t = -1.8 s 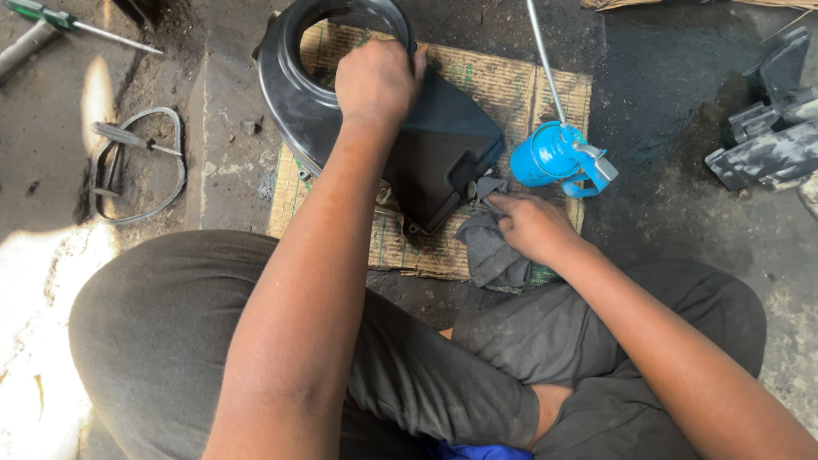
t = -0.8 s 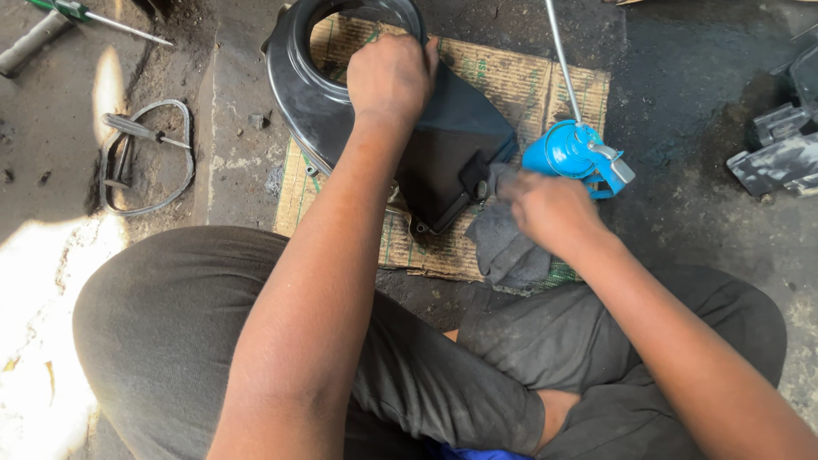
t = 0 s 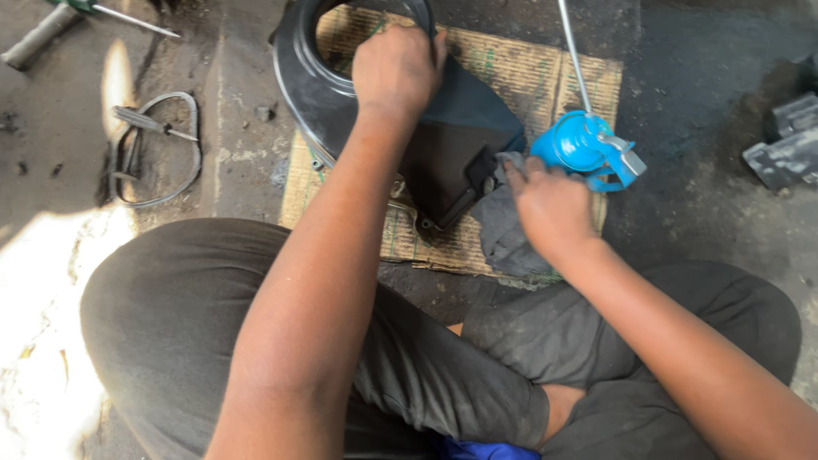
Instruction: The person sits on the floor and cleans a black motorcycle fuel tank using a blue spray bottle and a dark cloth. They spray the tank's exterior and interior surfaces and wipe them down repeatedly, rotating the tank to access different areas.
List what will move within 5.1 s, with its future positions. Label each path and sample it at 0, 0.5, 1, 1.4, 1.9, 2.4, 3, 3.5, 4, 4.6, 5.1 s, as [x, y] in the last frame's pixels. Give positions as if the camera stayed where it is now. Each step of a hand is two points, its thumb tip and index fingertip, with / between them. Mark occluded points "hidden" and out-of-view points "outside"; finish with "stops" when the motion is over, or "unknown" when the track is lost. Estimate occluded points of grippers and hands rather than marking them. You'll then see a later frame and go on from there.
black plastic engine cover: [403, 112] [403, 105] [400, 107] [418, 87] [431, 101] [432, 101] [436, 96] [453, 60] [473, 92] [417, 75] [384, 103]
dark grey cloth: [509, 225] [522, 224] [502, 230] [547, 197] [575, 182] [576, 181] [581, 178] [581, 181] [597, 181] [557, 186] [515, 206]
left hand: [444, 33]/[414, 59] [442, 30]/[411, 56] [442, 27]/[413, 57] [455, 6]/[409, 35] [446, 7]/[400, 37] [447, 2]/[402, 37] outside/[393, 23] outside/[352, 10] outside outside [394, 10]/[372, 45]
right hand: [526, 187]/[511, 164] [549, 183]/[527, 160] [516, 199]/[505, 189] [606, 152]/[590, 130] [637, 134]/[621, 113] [637, 134]/[621, 115] [643, 132]/[624, 115] [650, 137]/[633, 128] [662, 137]/[651, 137] [602, 145]/[589, 131] [514, 181]/[518, 143]

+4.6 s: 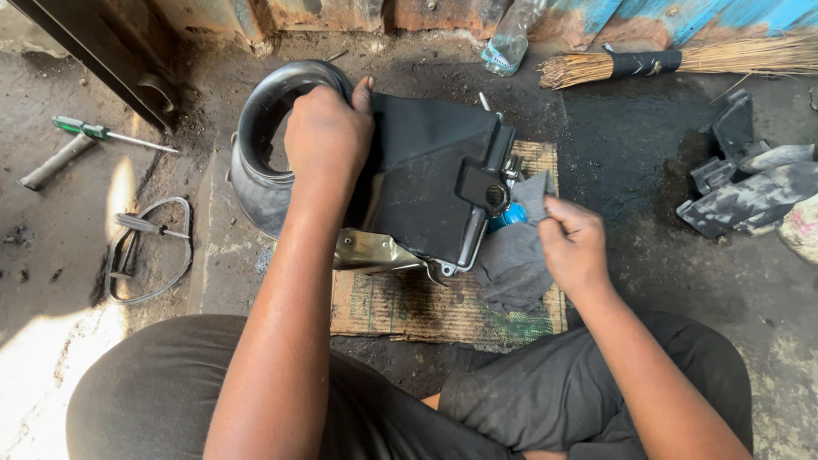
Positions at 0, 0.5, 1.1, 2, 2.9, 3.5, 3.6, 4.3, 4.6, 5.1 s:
black plastic engine cover: [381, 172] [357, 194] [356, 204] [351, 202] [354, 203] [353, 201] [349, 197] [353, 201] [347, 196] [345, 200]
dark grey cloth: [515, 256] [486, 274] [485, 273] [491, 269] [488, 273] [492, 270] [487, 268] [486, 279] [484, 283] [485, 291]
left hand: [371, 82]/[337, 117] [360, 123]/[345, 148] [360, 138]/[344, 164] [354, 131]/[349, 160] [357, 128]/[348, 158] [352, 125]/[336, 145] [352, 123]/[343, 146] [351, 126]/[345, 153] [353, 126]/[347, 152] [353, 131]/[348, 159]
right hand: [548, 218]/[535, 206] [482, 251]/[482, 217] [486, 237]/[477, 218] [473, 227]/[466, 223] [471, 232]/[462, 223] [494, 228]/[471, 217] [484, 229]/[465, 220] [487, 248]/[474, 227] [484, 266]/[470, 246] [486, 268]/[468, 249]

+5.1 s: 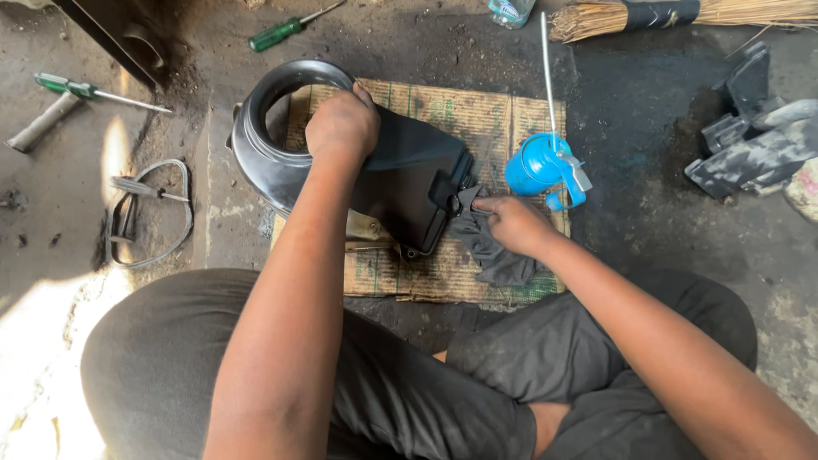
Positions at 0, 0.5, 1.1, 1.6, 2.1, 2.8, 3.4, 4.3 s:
black plastic engine cover: [353, 158] [356, 159] [411, 106] [374, 141] [403, 179] [383, 192] [366, 170] [379, 158]
dark grey cloth: [492, 248] [488, 245] [556, 235] [554, 224] [504, 234] [489, 250] [452, 206] [524, 250]
left hand: [359, 86]/[354, 117] [359, 85]/[352, 115] outside/[336, 35] [344, 95]/[392, 108] [383, 57]/[412, 110] [396, 82]/[398, 117] [368, 104]/[378, 122] [385, 103]/[394, 114]
right hand: [493, 225]/[475, 207] [491, 218]/[473, 203] [607, 216]/[593, 198] [594, 201]/[584, 179] [522, 202]/[509, 186] [485, 208]/[471, 179] [466, 234]/[449, 206] [457, 241]/[436, 220]

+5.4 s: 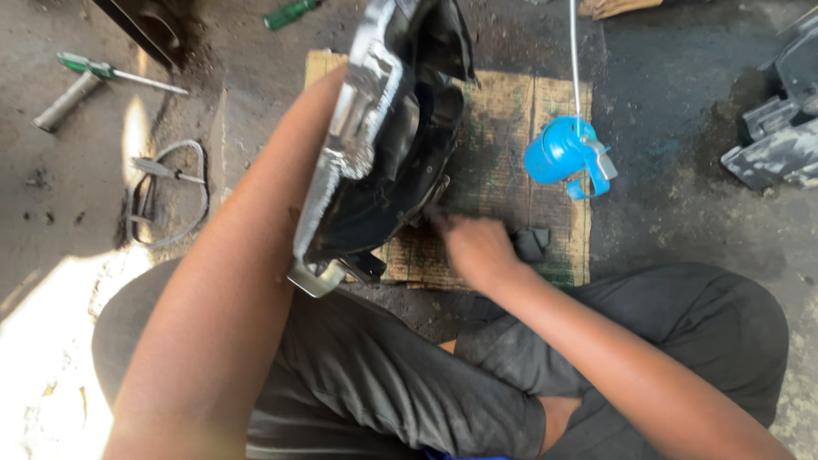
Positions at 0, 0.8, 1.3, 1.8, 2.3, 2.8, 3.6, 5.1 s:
black plastic engine cover: [383, 143] [377, 143] [378, 143] [380, 143] [375, 137] [378, 147] [374, 147] [391, 174]
dark grey cloth: [527, 243] [527, 248] [522, 250] [526, 249] [523, 247] [532, 244] [493, 242] [606, 197]
left hand: [381, 82]/[390, 95] [382, 77]/[390, 90] [374, 72]/[384, 89] [360, 64]/[377, 91] [367, 72]/[371, 91] [375, 87]/[380, 101] [375, 92]/[380, 101] [308, 65]/[279, 75]
right hand: [459, 241]/[443, 221] [461, 258]/[434, 233] [458, 253]/[433, 230] [464, 252]/[441, 231] [464, 258]/[436, 230] [477, 237]/[458, 209] [536, 215]/[506, 201] [731, 139]/[717, 116]

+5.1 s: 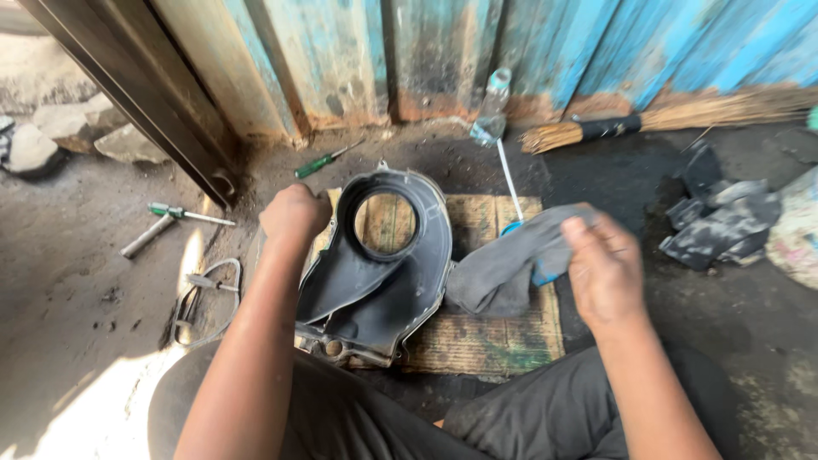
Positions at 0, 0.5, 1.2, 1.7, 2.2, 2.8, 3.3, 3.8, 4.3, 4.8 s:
dark grey cloth: [511, 266] [808, 275] [676, 272] [636, 258] [577, 263] [578, 256] [576, 258] [572, 259] [640, 237] [632, 236]
blue oil can with long spout: [527, 245] [527, 245] [514, 242] [507, 250] [441, 277] [451, 274] [457, 271] [461, 271] [518, 246] [557, 254]
left hand: [327, 196]/[308, 203] [530, 282]/[512, 294] [518, 238]/[499, 265] [478, 208]/[471, 248] [403, 247]/[408, 272] [407, 246]/[411, 276] [408, 248]/[414, 276] [408, 246]/[411, 274] [470, 232]/[478, 248] [505, 243]/[475, 231]
right hand: [572, 225]/[563, 213] outside [715, 229]/[718, 223] [671, 225]/[660, 219] [607, 223]/[587, 219] [615, 222]/[598, 215] [614, 223]/[598, 218] [607, 225]/[586, 220] [700, 214]/[678, 197] [680, 207]/[666, 201]

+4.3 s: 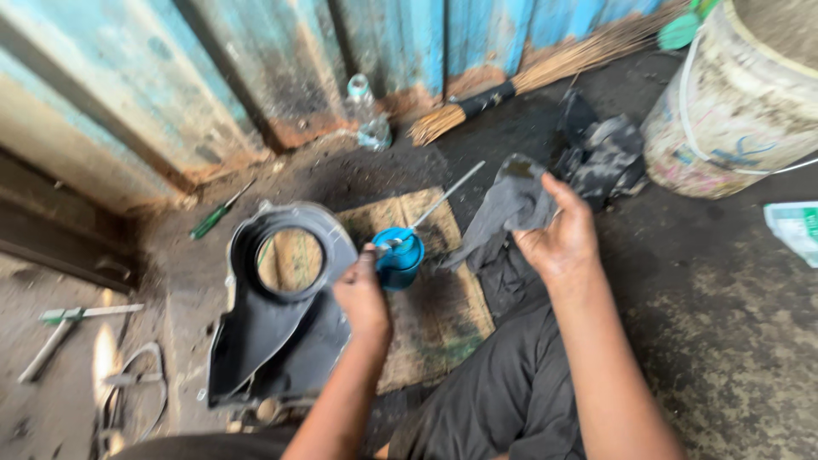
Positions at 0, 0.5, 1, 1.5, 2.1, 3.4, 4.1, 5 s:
dark grey cloth: [509, 211] [502, 212] [498, 260] [447, 299] [460, 273] [493, 233] [468, 251] [477, 259]
blue oil can with long spout: [397, 257] [429, 255] stops
left hand: [366, 250]/[380, 264] [400, 252]/[371, 248] [466, 216]/[480, 229] [466, 280]/[458, 262] [431, 234]/[439, 240] [488, 253]/[482, 226] [449, 279]/[449, 247] [440, 364]/[428, 319]
right hand: [549, 176]/[528, 165] [531, 174]/[520, 171] [528, 201]/[510, 203] [517, 210]/[503, 215] [514, 203]/[492, 208] [485, 226]/[490, 213] [479, 240]/[481, 224] [506, 215]/[507, 178]

